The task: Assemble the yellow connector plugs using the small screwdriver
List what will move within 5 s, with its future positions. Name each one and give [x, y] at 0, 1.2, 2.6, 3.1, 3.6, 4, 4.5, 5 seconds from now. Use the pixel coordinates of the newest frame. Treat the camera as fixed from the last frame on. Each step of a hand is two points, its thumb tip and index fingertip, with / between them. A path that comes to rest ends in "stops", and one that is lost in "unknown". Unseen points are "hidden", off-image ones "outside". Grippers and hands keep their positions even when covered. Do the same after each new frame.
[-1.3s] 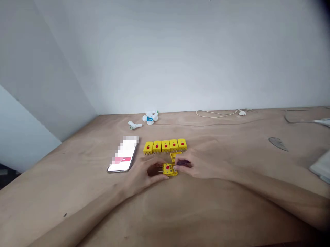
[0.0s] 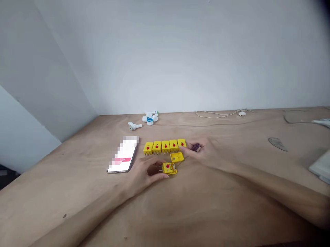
small screwdriver with red-purple handle: [191, 148] [186, 152] [183, 154] [182, 155] [183, 153] [183, 152] [185, 138] [202, 134]
left hand: [169, 174]/[170, 163] [169, 173]/[169, 162] [167, 170]/[167, 161] [165, 170]/[164, 160] [169, 173]/[166, 170] stops
right hand: [181, 148]/[195, 155] [186, 142]/[187, 150] [180, 151]/[181, 151] [184, 153]/[180, 155] [179, 148]/[189, 153] [182, 146]/[189, 154] [192, 129]/[188, 137] [214, 125]/[205, 132]

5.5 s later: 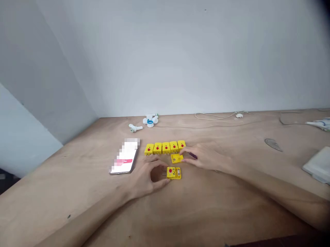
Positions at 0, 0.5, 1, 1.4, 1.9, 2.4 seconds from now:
small screwdriver with red-purple handle: [192, 155] [187, 160] [193, 156] [192, 162] [191, 167] hidden
yellow connector plug cover: [177, 158] [172, 158] [170, 162] [174, 169] [173, 172] [173, 172]
left hand: [168, 180]/[169, 169] [166, 161]/[166, 162] [167, 163]/[167, 161] [169, 174]/[172, 168] [172, 179]/[170, 172] [170, 180]/[168, 172]
right hand: [184, 159]/[181, 157] [179, 164]/[179, 164] [180, 162]/[178, 157] [179, 173]/[176, 165] [180, 180]/[174, 175] unknown

